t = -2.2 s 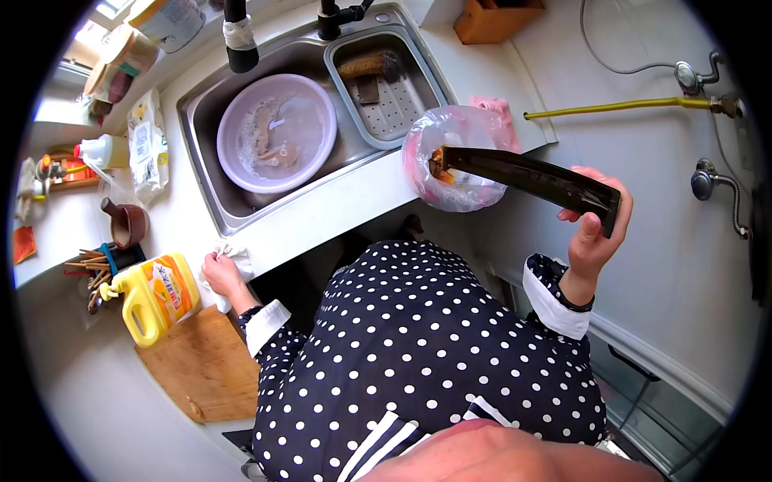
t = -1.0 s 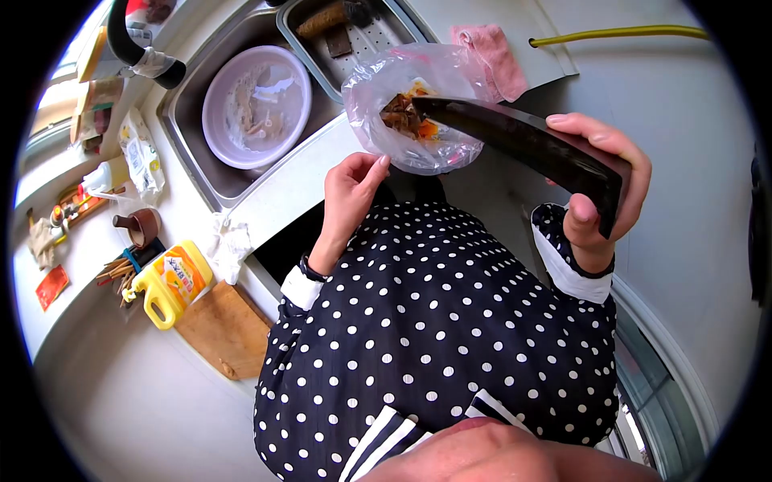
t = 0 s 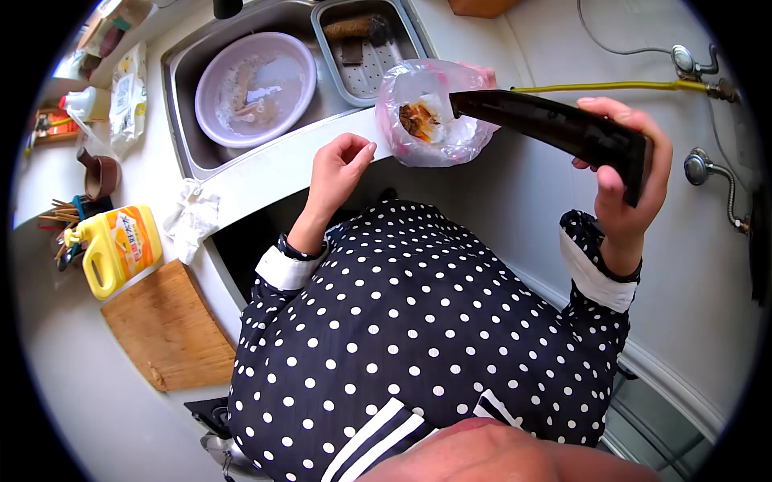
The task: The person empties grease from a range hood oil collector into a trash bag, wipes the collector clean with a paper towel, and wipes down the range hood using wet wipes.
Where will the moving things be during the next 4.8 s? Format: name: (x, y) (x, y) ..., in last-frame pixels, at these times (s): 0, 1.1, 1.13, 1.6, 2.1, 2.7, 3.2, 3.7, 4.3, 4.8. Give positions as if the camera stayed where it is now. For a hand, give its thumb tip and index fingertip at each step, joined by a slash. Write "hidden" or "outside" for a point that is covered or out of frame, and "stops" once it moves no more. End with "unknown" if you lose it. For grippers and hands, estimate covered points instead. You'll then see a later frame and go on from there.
long dark oil collector tray: (555, 123) (408, 45) (408, 45) (434, 39) (444, 37) (471, 46) (498, 87) (506, 108) (482, 108) (476, 122)
left hand: (372, 147)/(369, 151) (337, 134)/(338, 137) (337, 134)/(337, 136) unknown
right hand: (601, 182)/(623, 109) (404, 7)/outside (402, 4)/outside outside outside outside (603, 96)/(603, 82) (583, 161)/(606, 120) (546, 128)/(563, 103) (562, 140)/(568, 111)

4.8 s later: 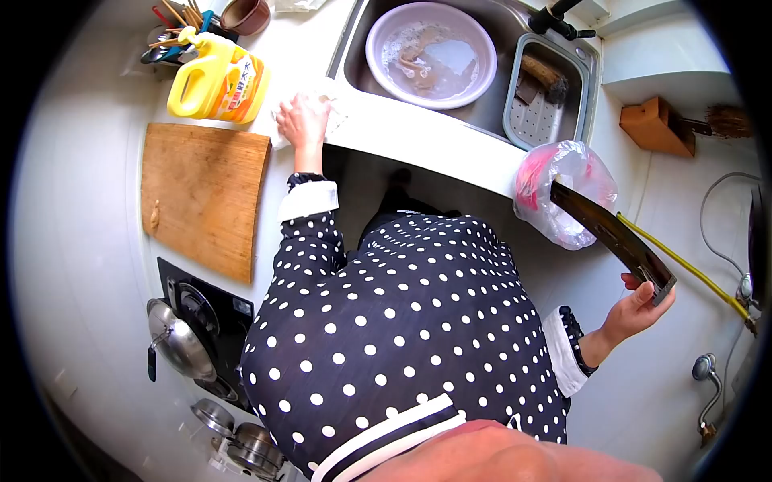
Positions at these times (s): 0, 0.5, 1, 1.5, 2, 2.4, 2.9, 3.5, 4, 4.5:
long dark oil collector tray: (612, 233) (617, 244) (624, 247) (632, 263) (631, 265) (623, 266) (625, 277) (632, 267) stops
white paper towel: (311, 113) (322, 121) (302, 127) (330, 105) (314, 124) (306, 120) stops
left hand: (322, 104)/(306, 97) (319, 112)/(308, 92) (307, 111)/(294, 106) (364, 92)/(349, 74) (314, 107)/(308, 94) (300, 104)/(295, 93) (298, 102)/(296, 93) (300, 94)/(288, 92) (455, 112)/(449, 104) (483, 128)/(480, 118)
right hand: (653, 284)/(662, 268) (653, 292)/(661, 277) (655, 300)/(666, 284) (660, 318)/(661, 303) (653, 322)/(654, 306) (646, 333)/(641, 307) (646, 347)/(645, 315) (656, 327)/(657, 303) (647, 320)/(656, 302) (639, 291)/(654, 279)

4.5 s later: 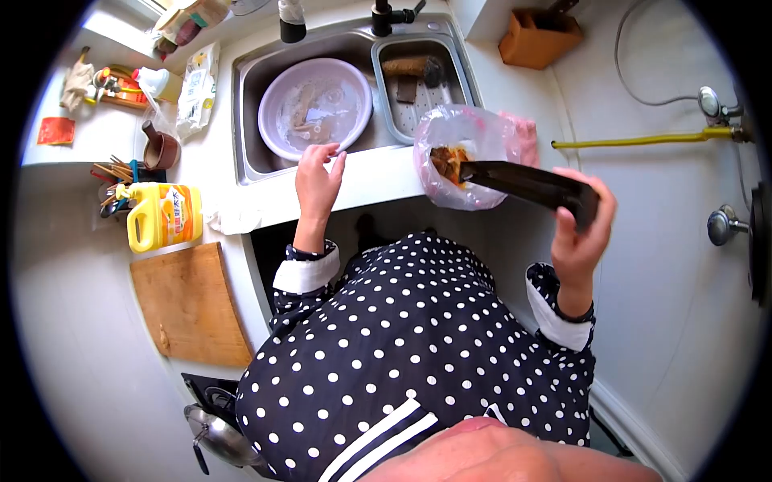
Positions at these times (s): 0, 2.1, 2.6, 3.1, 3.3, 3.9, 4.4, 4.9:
long dark oil collector tray: (531, 183) (364, 118) (363, 113) (372, 109) (374, 106) (384, 98) (383, 83) (387, 75)
left hand: (343, 154)/(337, 147) (374, 184)/(372, 178) unknown
right hand: (559, 205)/(580, 178) (374, 140)/(364, 66) (371, 126)/(368, 46) (380, 114)/(382, 37) (382, 110)/(384, 34) (388, 92)/(397, 23) (348, 25)/outside (333, 14)/outside

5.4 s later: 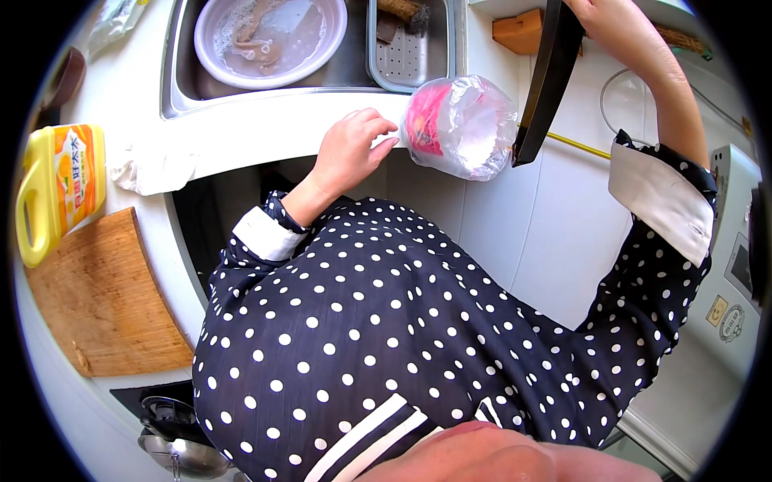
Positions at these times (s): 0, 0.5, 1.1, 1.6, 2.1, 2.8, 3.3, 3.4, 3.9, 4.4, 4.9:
long dark oil collector tray: (549, 75) (552, 76) (554, 78) (569, 121) (553, 151) (573, 169) (554, 164) (556, 160) (548, 149) (553, 157) (569, 172)
white paper towel: (152, 171) (152, 171) (152, 171) (155, 165) (159, 159) (300, 101) (601, 207) (599, 204) (594, 197) (590, 205) (598, 211)
right hand: outside/(582, 4) outside/(587, 13) outside/(596, 8) (647, 120)/(631, 116) (634, 197)/(611, 177) (618, 214)/(614, 192) (587, 219)/(598, 192) (585, 218)/(598, 190) (569, 205)/(594, 189) (578, 215)/(599, 202) (593, 226)/(612, 207)

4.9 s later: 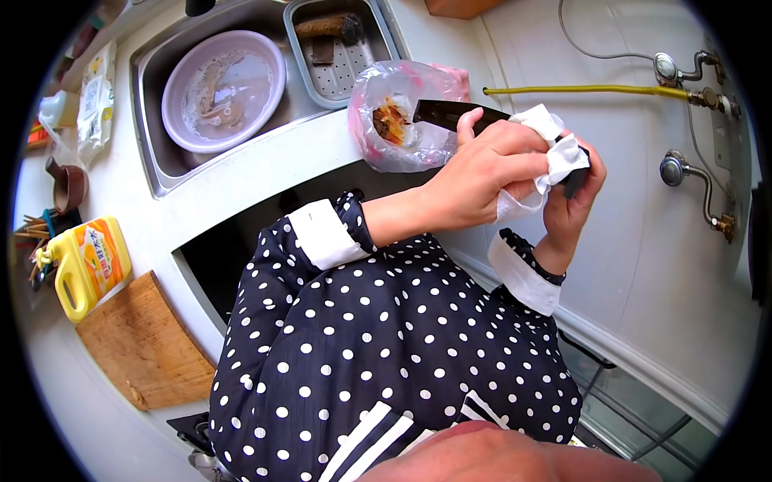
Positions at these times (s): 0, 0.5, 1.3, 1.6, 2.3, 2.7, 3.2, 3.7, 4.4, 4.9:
long dark oil collector tray: (492, 119) (459, 119) (550, 135) (539, 119) (523, 118) (493, 108) (492, 106) (525, 124) (517, 116) (506, 124)
white paper towel: (545, 154) (540, 143) (511, 130) (486, 106) (474, 138) (510, 168) (517, 178) (512, 159) (539, 160) (542, 205)
left hand: (528, 187)/(548, 174) (528, 181)/(548, 166) (485, 159)/(508, 147) (472, 133)/(491, 120) (491, 127)/(494, 108) (539, 176)/(553, 149) (561, 201)/(578, 178) (522, 174)/(543, 150) (549, 155)/(558, 137) (570, 207)/(583, 187)
right hand: (552, 178)/(580, 141) (547, 158)/(562, 118) (618, 203)/(616, 134) (632, 188)/(628, 121) (586, 174)/(605, 116) (549, 175)/(570, 112) (569, 196)/(594, 133) (606, 208)/(616, 141) (610, 212)/(621, 145) (569, 176)/(595, 152)

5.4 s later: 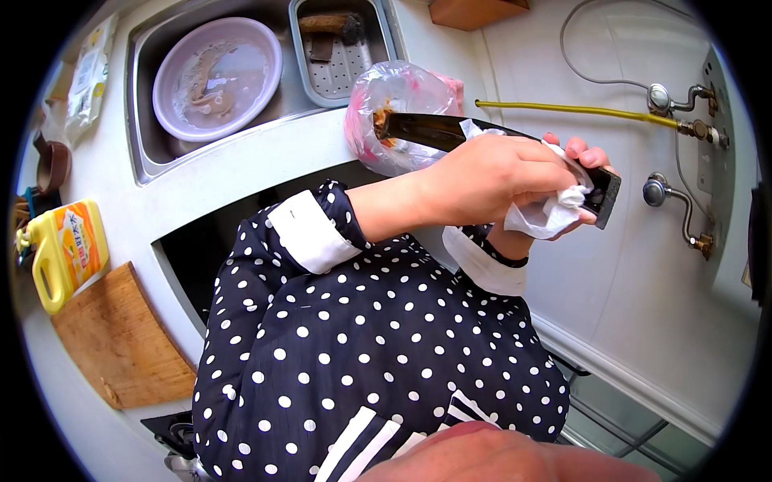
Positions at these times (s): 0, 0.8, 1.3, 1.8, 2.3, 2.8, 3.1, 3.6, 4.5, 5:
long dark oil collector tray: (504, 136) (539, 152) (546, 168) (543, 168) (543, 162) (537, 178) (534, 168) (539, 171) (516, 181) (523, 195)
white paper towel: (550, 200) (484, 154) (495, 158) (497, 180) (464, 154) (485, 172) (478, 169) (456, 156) (458, 134) (441, 148)
left hand: (545, 198)/(567, 190) (474, 153)/(494, 145) (508, 148)/(517, 137) (494, 179)/(521, 165) (456, 158)/(478, 144) (488, 178)/(512, 164) (470, 170)/(498, 156) (448, 152)/(468, 140) (458, 144)/(459, 132) (431, 149)/(448, 134)
right hand: (592, 219)/(599, 168) (618, 230)/(628, 169) (598, 268)/(631, 202) (594, 260)/(619, 191) (615, 265)/(628, 185) (577, 273)/(628, 205) (613, 242)/(627, 187) (615, 255)/(633, 192) (561, 281)/(599, 252) (573, 293)/(617, 257)

